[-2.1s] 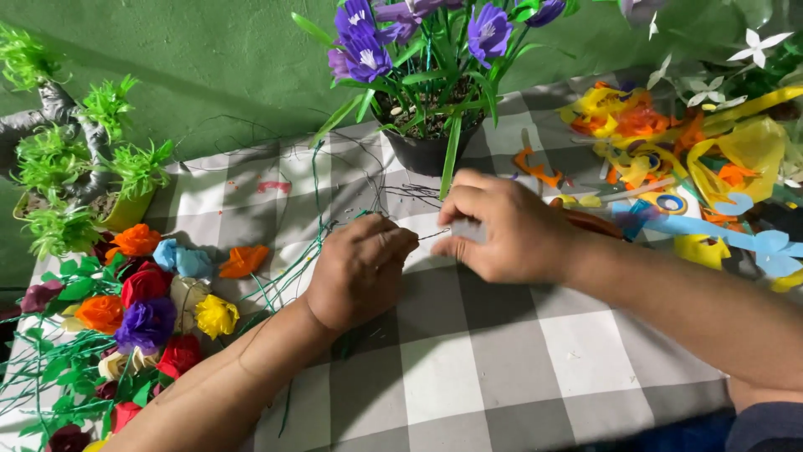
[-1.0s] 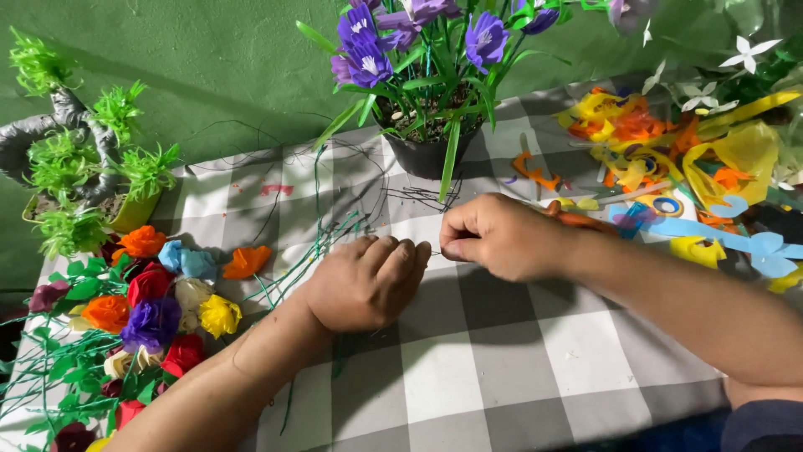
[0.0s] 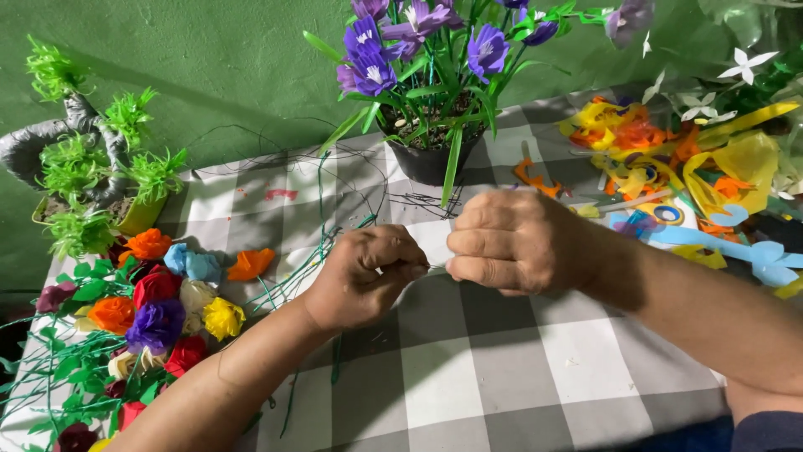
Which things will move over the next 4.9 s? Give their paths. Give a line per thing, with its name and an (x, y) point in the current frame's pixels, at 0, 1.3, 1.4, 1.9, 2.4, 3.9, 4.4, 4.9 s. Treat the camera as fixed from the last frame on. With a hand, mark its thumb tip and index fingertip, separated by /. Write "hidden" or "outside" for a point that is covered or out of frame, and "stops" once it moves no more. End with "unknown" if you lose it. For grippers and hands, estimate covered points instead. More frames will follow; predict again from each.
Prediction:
long thin black wire: (434, 266) (431, 243) (429, 249) (428, 253) (433, 256) (422, 246) (426, 235) (430, 245)
left hand: (428, 261)/(426, 271) (424, 249)/(432, 247) (423, 248)/(424, 243) (415, 251)/(423, 257) (424, 268)/(425, 261) (408, 250)/(413, 258) (408, 239)/(413, 249) (407, 254)/(409, 250)
right hand: (455, 273)/(449, 272) (449, 235)/(444, 238) (448, 242)/(444, 245) (446, 243)/(447, 244) (454, 238)/(455, 248) (436, 242)/(434, 213) (455, 228)/(444, 225) (446, 238)/(460, 253)

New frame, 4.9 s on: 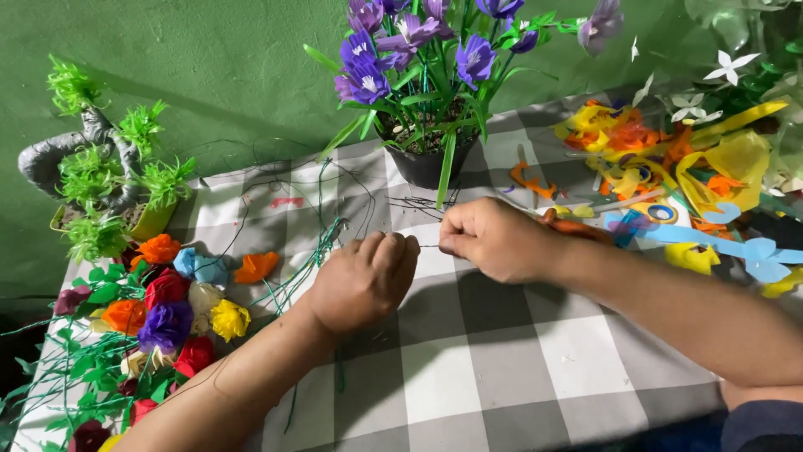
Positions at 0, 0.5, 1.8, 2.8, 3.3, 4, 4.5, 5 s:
long thin black wire: (427, 246) (417, 239) (417, 242) (421, 250) (427, 261) (430, 264) (425, 266) (420, 257)
left hand: (404, 255)/(406, 252) (394, 237)/(394, 249) (394, 250)/(396, 263) (409, 263)/(406, 264) (423, 260)/(430, 274) (424, 268)/(430, 270) (422, 273)/(426, 281) (421, 261)/(419, 263)
right hand: (442, 239)/(455, 253) (449, 240)/(443, 234) (437, 253)/(434, 245) (426, 242)/(437, 245) (438, 263)/(446, 260) (427, 257)/(453, 264) (431, 261)/(451, 269) (428, 253)/(439, 260)

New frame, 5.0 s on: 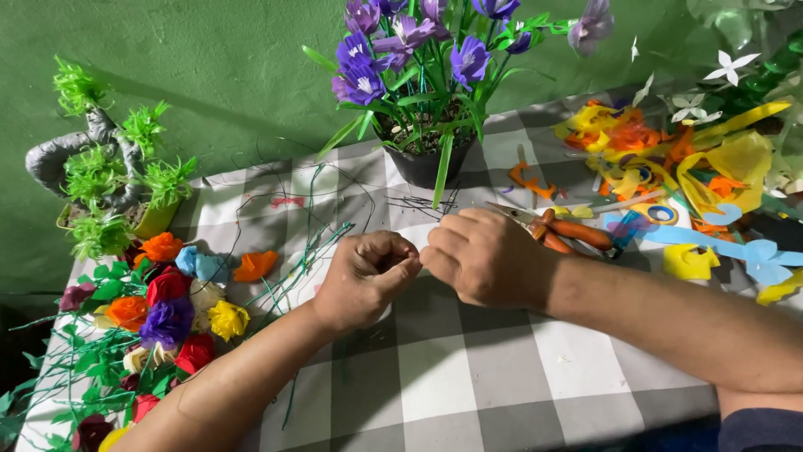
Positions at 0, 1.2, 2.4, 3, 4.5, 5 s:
long thin black wire: (419, 256) (411, 244) (420, 256) (423, 261) (385, 220) (388, 221)
orange-handled pliers: (551, 226) (551, 226) (551, 226) (551, 226) (429, 244) (418, 250)
left hand: (420, 260)/(419, 262) (399, 252)/(401, 252) (416, 255)/(414, 260) (421, 265)/(422, 269) (382, 224)/(387, 227) (383, 224)/(389, 228)
right hand: (426, 252)/(437, 259) (450, 216)/(456, 193) (434, 240)/(439, 255) (426, 254)/(430, 261) (458, 268)/(448, 255) (446, 275)/(436, 261)

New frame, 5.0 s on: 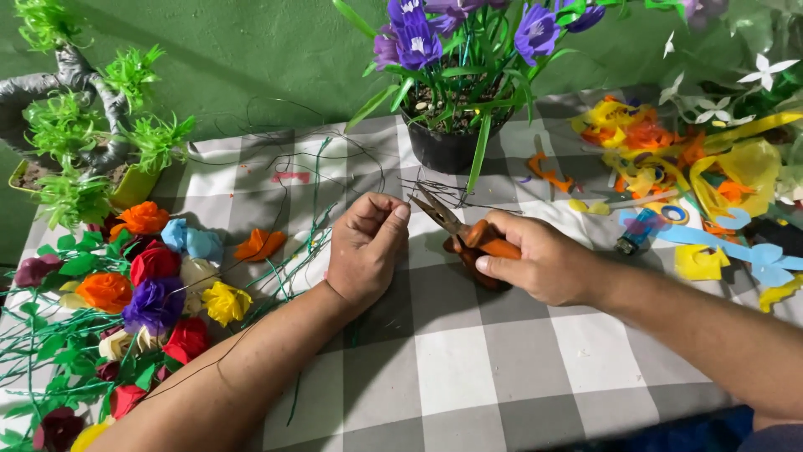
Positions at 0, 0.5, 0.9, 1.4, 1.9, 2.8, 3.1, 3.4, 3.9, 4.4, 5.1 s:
long thin black wire: (408, 205) (425, 225) (429, 231) (434, 234) (440, 239) (440, 237) (429, 242) (441, 254) (447, 282) (408, 211) (410, 212)
orange-handled pliers: (469, 237) (460, 240) (457, 240) (462, 241) (464, 242) (470, 234) (473, 251) (462, 247) (467, 234) (502, 227) (510, 217)
short black wire piece: hidden hidden hidden hidden hidden (448, 203) (451, 216) (440, 209) (449, 200) (470, 204) (486, 196)
left hand: (403, 207)/(408, 212) (429, 225)/(425, 232) (429, 230)/(425, 238) (435, 236)/(430, 245) (441, 243)/(439, 252) (437, 240)/(435, 257) (436, 234)/(432, 246) (461, 252)/(444, 262) (467, 296)/(460, 305) (394, 209)/(393, 224) (400, 211)/(400, 220)
right hand: (473, 265)/(462, 249) (464, 264)/(474, 255) (466, 266)/(472, 256) (471, 269)/(469, 228) (468, 261)/(469, 246) (474, 253)/(479, 237) (475, 272)/(480, 255) (458, 264)/(467, 251) (460, 254)/(470, 235) (517, 247)/(514, 223) (523, 235)/(522, 221)

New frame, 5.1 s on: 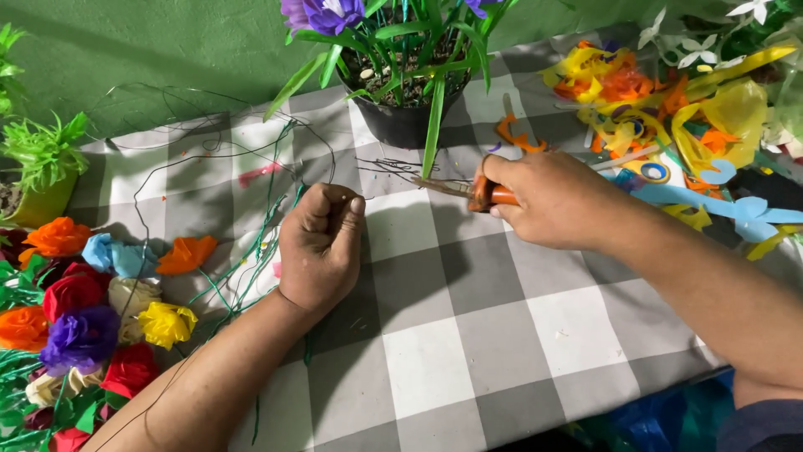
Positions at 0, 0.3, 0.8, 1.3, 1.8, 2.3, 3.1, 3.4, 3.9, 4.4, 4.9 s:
long thin black wire: (365, 198) (366, 197) (373, 206) (384, 219) (391, 221) (393, 220) (392, 215) (397, 226) (396, 206) (394, 208) (403, 217)
orange-handled pliers: (478, 193) (509, 218) (561, 213) stops
left hand: (353, 199)/(355, 209) (355, 198)/(355, 210) (362, 209)/(362, 221) (373, 215)/(375, 230) (382, 221)/(384, 233) (389, 220)/(391, 223) (382, 217)/(384, 221) (393, 230)/(391, 234) (389, 217)/(396, 216) (392, 220)/(395, 216) (398, 228)/(400, 224)
right hand: (493, 212)/(492, 195) (546, 229)/(517, 215) (394, 214)/(393, 207) (388, 215)/(395, 214) (392, 228)/(406, 221) (409, 210)/(409, 213) (419, 197)/(418, 215) (399, 220)/(411, 224) (405, 198)/(411, 215) (401, 197)/(392, 206) (407, 205)/(422, 216)

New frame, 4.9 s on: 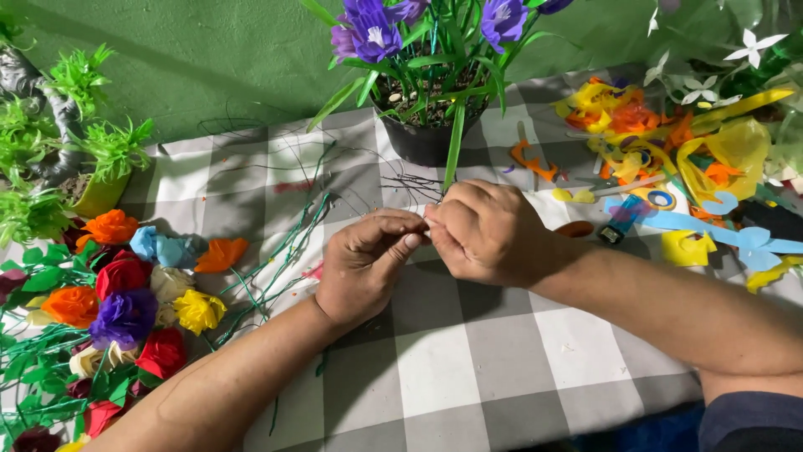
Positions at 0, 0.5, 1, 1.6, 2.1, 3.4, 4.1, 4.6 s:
long thin black wire: (425, 225) (415, 231) (410, 246) (418, 249) (422, 247) (423, 238) (432, 238) (426, 250)
left hand: (420, 235)/(422, 231) (422, 236)/(422, 243) (423, 254)/(421, 259) (424, 258)/(422, 262) (424, 261)/(424, 261) (423, 256)/(425, 261) (419, 241)/(421, 243) (426, 248)/(424, 256)
right hand: (430, 213)/(443, 224) (425, 230)/(421, 233) (423, 253)/(417, 243) (420, 252)/(422, 251) (427, 241)/(424, 242) (421, 230)/(425, 232) (438, 229)/(458, 242) (426, 254)/(430, 259)

